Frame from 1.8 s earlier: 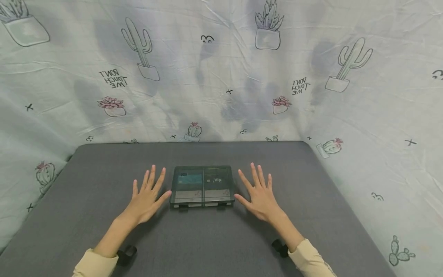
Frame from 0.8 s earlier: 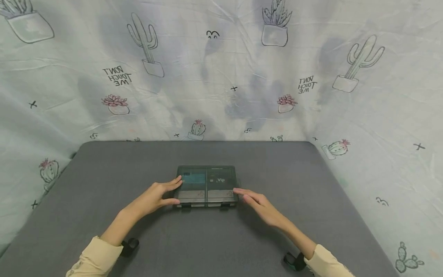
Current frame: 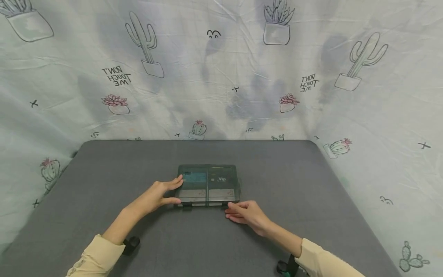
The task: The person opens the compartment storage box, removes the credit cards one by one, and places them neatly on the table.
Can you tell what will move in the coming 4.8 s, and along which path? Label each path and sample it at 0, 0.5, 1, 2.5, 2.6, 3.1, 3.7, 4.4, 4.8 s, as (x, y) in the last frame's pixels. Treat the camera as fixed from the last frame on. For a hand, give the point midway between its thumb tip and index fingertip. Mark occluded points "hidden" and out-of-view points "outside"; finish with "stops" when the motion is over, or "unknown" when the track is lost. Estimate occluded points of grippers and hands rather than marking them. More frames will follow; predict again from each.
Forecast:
right hand: (225, 208) (224, 205) (223, 208) (213, 224) (208, 223) (193, 212) (185, 208) (189, 214) (196, 215)

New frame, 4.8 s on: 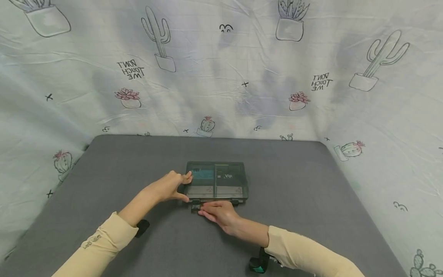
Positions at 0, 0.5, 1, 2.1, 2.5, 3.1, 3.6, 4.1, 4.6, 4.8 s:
right hand: (200, 208) (218, 209) (247, 198) (245, 198) (245, 196) (245, 193) (248, 182) (248, 160) (246, 147) (245, 142)

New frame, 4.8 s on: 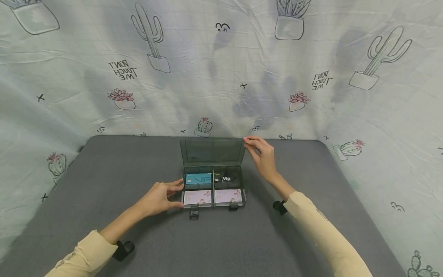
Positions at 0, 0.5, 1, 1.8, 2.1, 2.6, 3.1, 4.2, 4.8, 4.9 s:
right hand: (243, 144) (238, 141) (236, 142) (235, 150) (235, 152) (238, 157) (242, 175) (250, 208) (240, 201) (237, 200)

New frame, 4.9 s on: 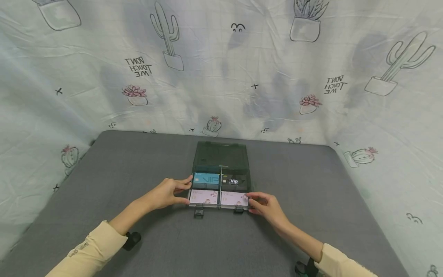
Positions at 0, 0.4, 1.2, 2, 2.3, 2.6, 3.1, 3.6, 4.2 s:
right hand: (245, 201) (240, 200) (237, 201) (239, 199) (242, 200) (243, 199) (244, 197) (240, 189) (241, 189)

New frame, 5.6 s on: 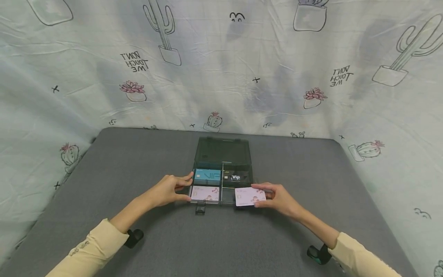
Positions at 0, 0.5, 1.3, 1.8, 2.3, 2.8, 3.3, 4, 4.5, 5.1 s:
pink floral card: (251, 196) (251, 197) (257, 191) (268, 189) (280, 186) (292, 183) (291, 180) (285, 173) (283, 166) (281, 158)
right hand: (251, 198) (251, 200) (259, 195) (269, 191) (282, 188) (293, 186) (293, 183) (288, 176) (285, 169) (282, 160)

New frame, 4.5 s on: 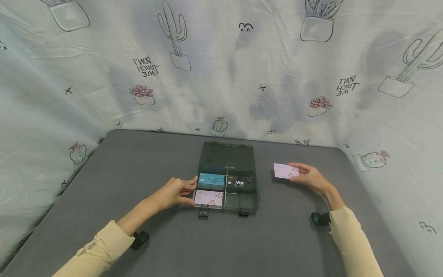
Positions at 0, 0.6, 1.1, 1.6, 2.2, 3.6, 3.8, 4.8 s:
pink floral card: (287, 172) (285, 163) (280, 160) (277, 159) stops
right hand: (288, 174) (286, 166) (282, 162) (279, 161) (275, 160) (280, 160) (281, 160) (292, 155)

